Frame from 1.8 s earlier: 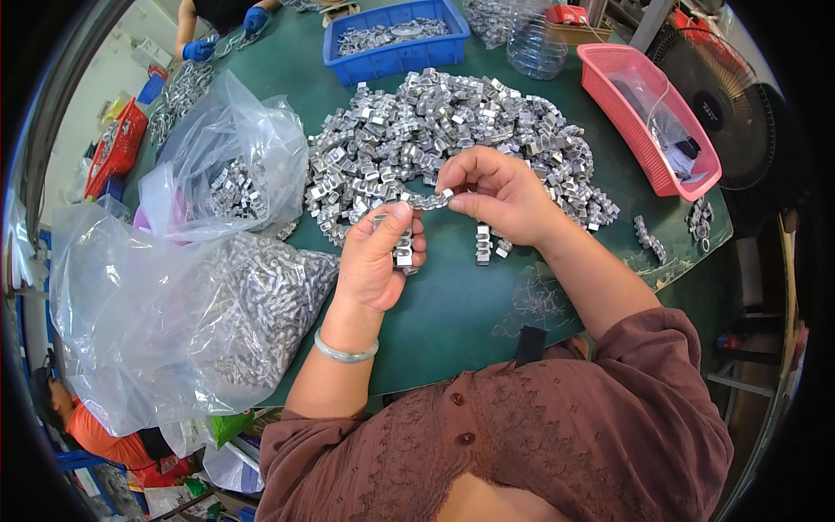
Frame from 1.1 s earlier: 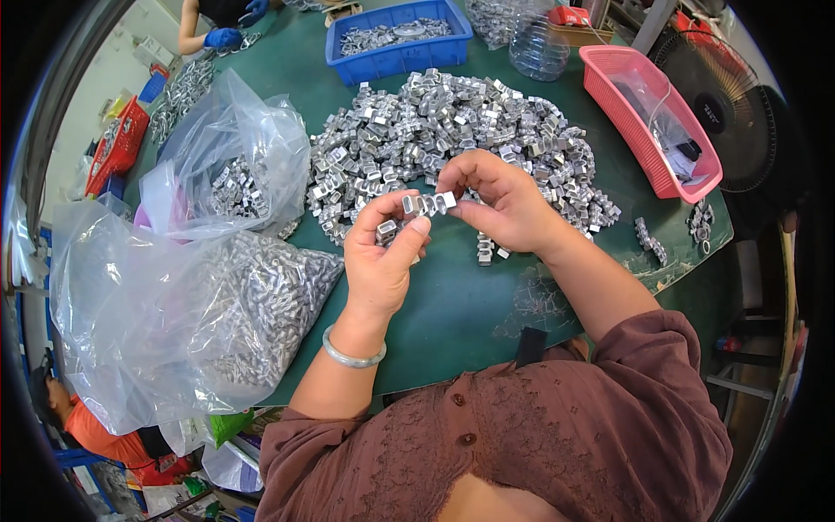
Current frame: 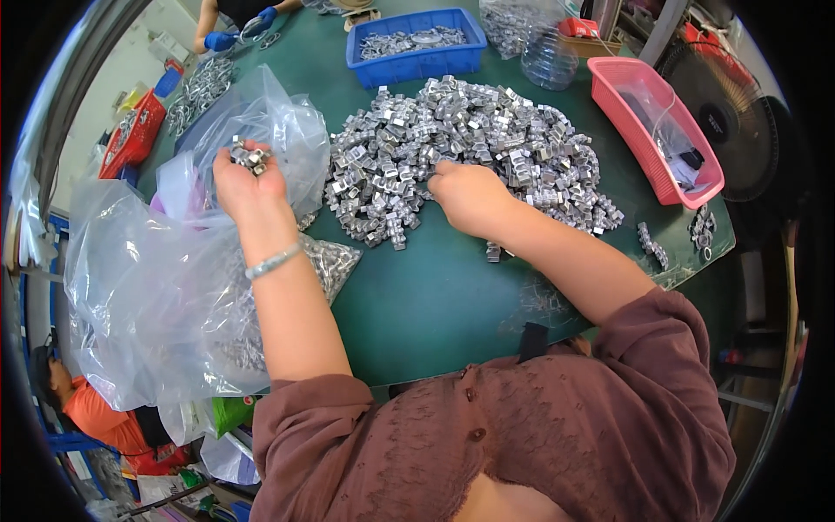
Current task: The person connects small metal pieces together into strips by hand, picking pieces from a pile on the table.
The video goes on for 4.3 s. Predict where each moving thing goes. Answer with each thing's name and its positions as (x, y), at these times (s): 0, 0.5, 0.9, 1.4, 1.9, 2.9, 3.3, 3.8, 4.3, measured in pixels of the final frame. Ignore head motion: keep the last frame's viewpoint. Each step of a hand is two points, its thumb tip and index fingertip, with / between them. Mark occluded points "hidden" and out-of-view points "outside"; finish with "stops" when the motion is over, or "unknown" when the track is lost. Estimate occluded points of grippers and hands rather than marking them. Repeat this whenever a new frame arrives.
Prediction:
silver metal link strip: hidden (441, 188) (445, 200) (432, 209) (426, 209) (369, 229) (400, 241) (407, 244) (401, 234)
silver metal link strip: hidden hidden hidden hidden hidden hidden (422, 200) (416, 212) (400, 200)
left hand: (224, 143)/(234, 137) (293, 129)/(277, 119) (418, 189)/(429, 201) (422, 207)/(429, 196) (425, 222)/(416, 188) (359, 203)/(357, 191) (393, 207)/(401, 202) (395, 203)/(411, 214) (397, 211)/(399, 191)
right hand: (443, 202)/(443, 195) (464, 187)/(456, 189) (468, 199)/(455, 197) (464, 219)/(447, 203) (427, 230)/(411, 204) (423, 227)/(424, 207) (439, 211)/(432, 203) (456, 210)/(436, 189) (438, 211)/(429, 195)

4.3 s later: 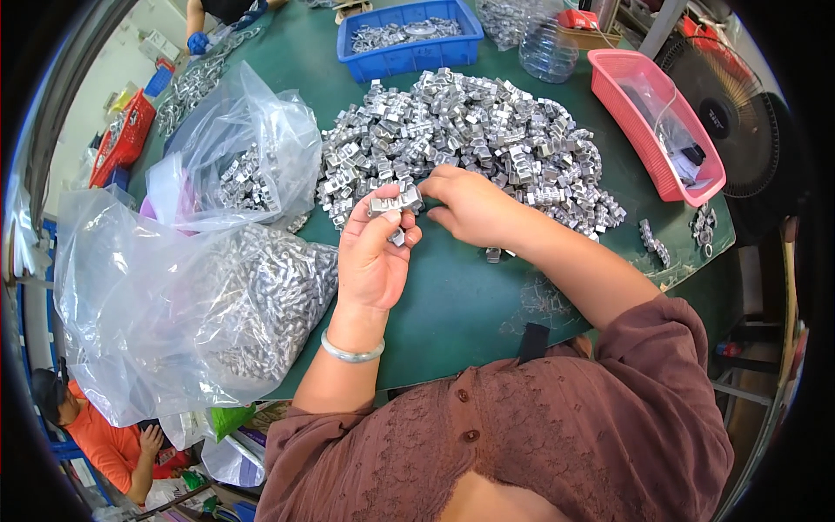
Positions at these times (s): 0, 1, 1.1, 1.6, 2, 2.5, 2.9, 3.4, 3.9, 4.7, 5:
silver metal link strip: hidden (426, 192) (426, 192) (426, 211) (426, 214) (414, 206) (409, 213) (394, 210) hidden hidden hidden
left hand: (393, 213)/(394, 191) (380, 209)/(382, 199) (384, 209)/(387, 202) (408, 207)/(412, 219) (401, 204)/(414, 221) (395, 206)/(412, 197) (384, 209)/(409, 195) (378, 213)/(392, 185) (368, 200)/(369, 198) (403, 206)/(420, 225) (401, 207)/(418, 223)
right hand: (434, 210)/(425, 193) (447, 193)/(443, 192) (449, 193)/(443, 192) (448, 208)/(442, 203) (445, 212)/(428, 204) (450, 190)/(436, 181) (429, 203)/(422, 183) (432, 222)/(423, 197) (441, 199)/(432, 196) (457, 211)/(431, 194) (457, 215)/(430, 183)

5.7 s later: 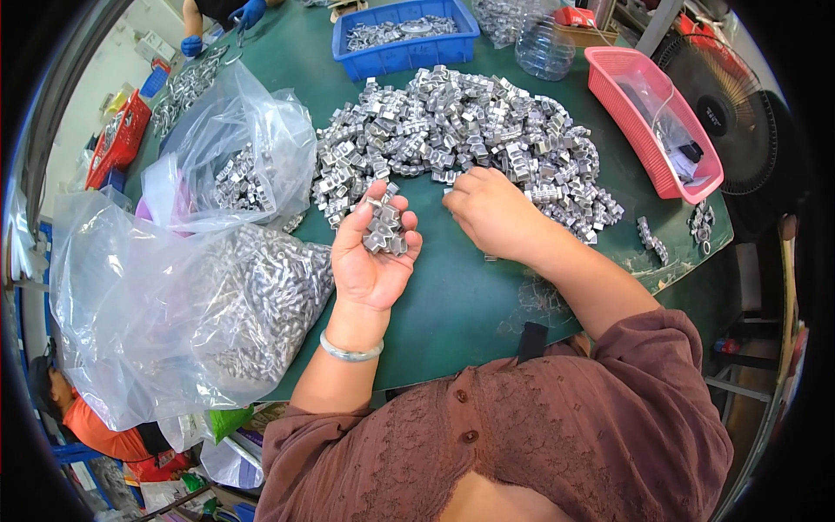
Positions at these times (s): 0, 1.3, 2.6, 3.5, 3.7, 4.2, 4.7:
silver metal link strip: hidden hidden (462, 221) (446, 213) (442, 217) (438, 221) (375, 200)
left hand: (364, 207)/(380, 188) (421, 219)/(416, 206) (390, 220)/(396, 203) (426, 221)/(432, 220) (427, 220)/(428, 209) (425, 235)/(420, 202) (349, 203)/(371, 183)
right hand: (461, 219)/(460, 206) (466, 214)/(443, 199) (475, 220)/(470, 220) (475, 210)/(451, 184) (476, 215)/(449, 190) (505, 214)/(496, 196) (494, 204)/(493, 195)

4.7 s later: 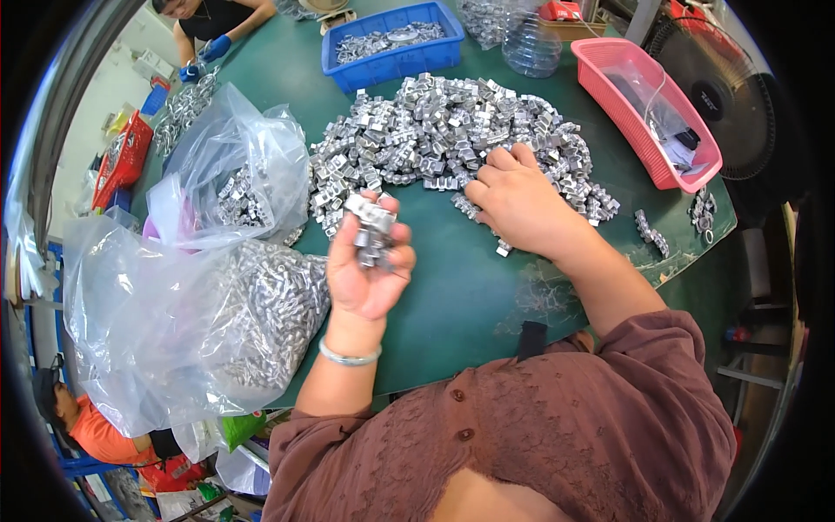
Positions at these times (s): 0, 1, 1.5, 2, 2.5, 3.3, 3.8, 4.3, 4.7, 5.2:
silver metal link strip: hidden (457, 195) (449, 233) (447, 199) (439, 207) (410, 217) (408, 223) (425, 260) (421, 253) (406, 227)
silver metal link strip: hidden hidden hidden hidden hidden hidden (453, 199) (449, 210) (443, 203) (439, 214)
left hand: (344, 216)/(364, 196) (413, 200)/(426, 196) (428, 210)/(438, 215) (414, 209)/(433, 230) (411, 209)/(423, 212) (387, 211)/(410, 198) (381, 201)/(400, 184) (425, 220)/(433, 220) (414, 213)/(426, 209) (430, 222)/(425, 198)
right hand: (489, 209)/(487, 200) (486, 180)/(475, 168) (461, 241)/(433, 202) (467, 194)/(452, 180) (464, 210)/(454, 197) (473, 222)/(472, 215) (475, 199)/(467, 189) (465, 218)/(455, 193) (464, 216)/(454, 177) (463, 218)/(447, 194)

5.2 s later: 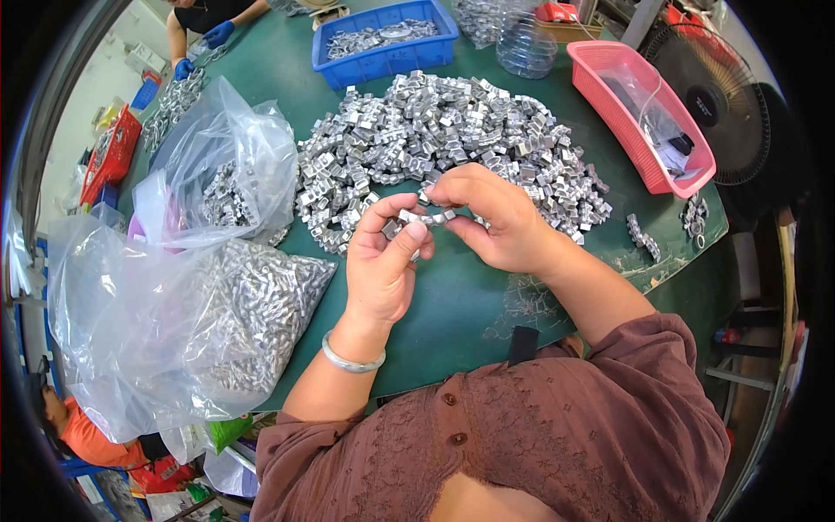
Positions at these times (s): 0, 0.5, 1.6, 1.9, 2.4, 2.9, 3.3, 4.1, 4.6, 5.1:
silver metal link strip: hidden hidden (429, 200) (425, 201) (417, 215) (417, 223) hidden hidden hidden hidden
left hand: (418, 225)/(412, 200) (416, 234)/(394, 190) (395, 210)/(412, 218) (380, 207)/(406, 218) (406, 220)/(400, 197) (405, 232)/(400, 194) (366, 203)/(364, 186) (392, 211)/(402, 208) (405, 215)/(414, 218) (413, 222)/(416, 199)
right hand: (451, 221)/(435, 196) (458, 204)/(446, 189) (455, 190)/(444, 192) (455, 191)/(444, 193) (455, 203)/(439, 181) (440, 202)/(435, 190) (441, 187)/(429, 178) (456, 208)/(431, 184) (457, 214)/(435, 189) (459, 220)/(439, 179)

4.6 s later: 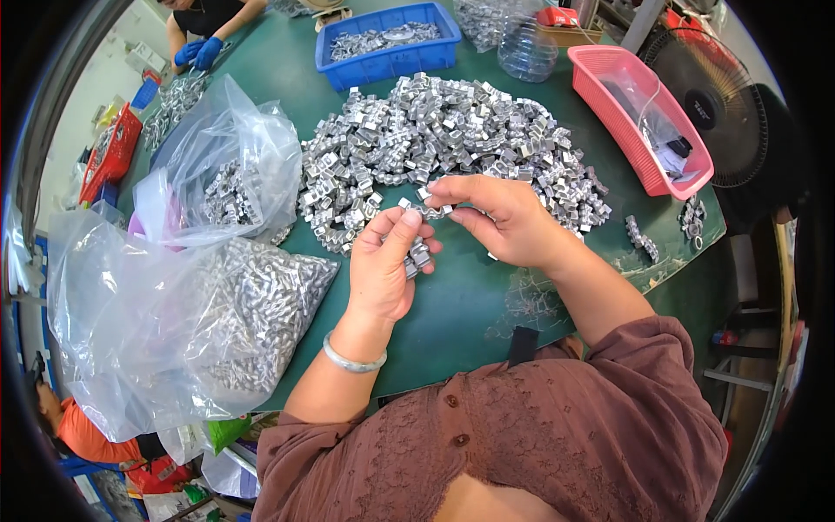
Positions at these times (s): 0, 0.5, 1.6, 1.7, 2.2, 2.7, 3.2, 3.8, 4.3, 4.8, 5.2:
silver metal link strip: hidden hidden (433, 192) (432, 191) (431, 200) (426, 208) (414, 219) hidden hidden hidden hidden
silver metal link strip: hidden hidden hidden hidden hidden hidden hidden hidden hidden (492, 166) (486, 192)
left hand: (407, 212)/(416, 215) (415, 219)/(418, 197) (388, 208)/(383, 199) (391, 209)/(385, 201) (407, 221)/(403, 205) (405, 213)/(408, 205) (399, 220)/(398, 193) (248, 161)/(245, 145) (222, 139)/(207, 136) (458, 201)/(454, 182) (472, 211)/(471, 198)
right hand: (458, 212)/(437, 186) (461, 217)/(442, 176) (463, 189)/(457, 185) (463, 190)/(458, 186) (459, 191)/(455, 192) (452, 204)/(451, 202) (461, 219)/(452, 196) (533, 169)/(523, 142) (500, 182)/(493, 163) (500, 177)/(494, 160) (509, 182)/(493, 171)

